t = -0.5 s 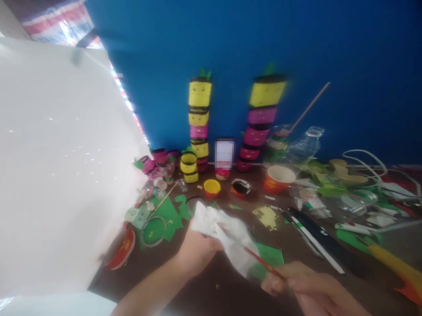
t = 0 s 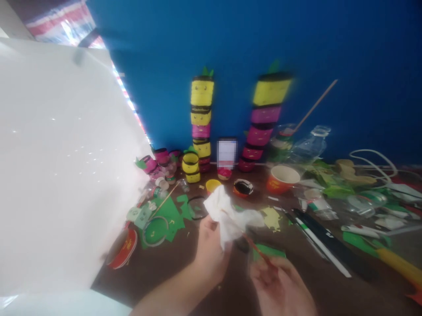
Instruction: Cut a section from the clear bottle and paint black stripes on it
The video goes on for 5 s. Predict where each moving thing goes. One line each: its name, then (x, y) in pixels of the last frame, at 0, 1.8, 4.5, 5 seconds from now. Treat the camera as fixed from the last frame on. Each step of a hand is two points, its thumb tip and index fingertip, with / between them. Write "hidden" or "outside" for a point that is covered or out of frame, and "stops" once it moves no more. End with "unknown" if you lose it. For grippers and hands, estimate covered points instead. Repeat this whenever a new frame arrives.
white tissue: (228, 217) (225, 179) (140, 194) (140, 194)
red paintbrush: hidden (255, 267) (269, 237) (273, 232)
left hand: (241, 217)/(241, 212) (203, 165)/(210, 158) unknown

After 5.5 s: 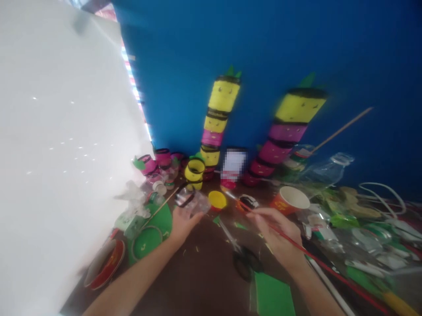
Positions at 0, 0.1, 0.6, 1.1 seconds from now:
red paintbrush: (290, 240) (283, 228) (267, 207) (264, 206)
right hand: (256, 214)/(254, 214) (251, 209)/(247, 210) (241, 204)/(236, 204) (239, 203)/(234, 203)

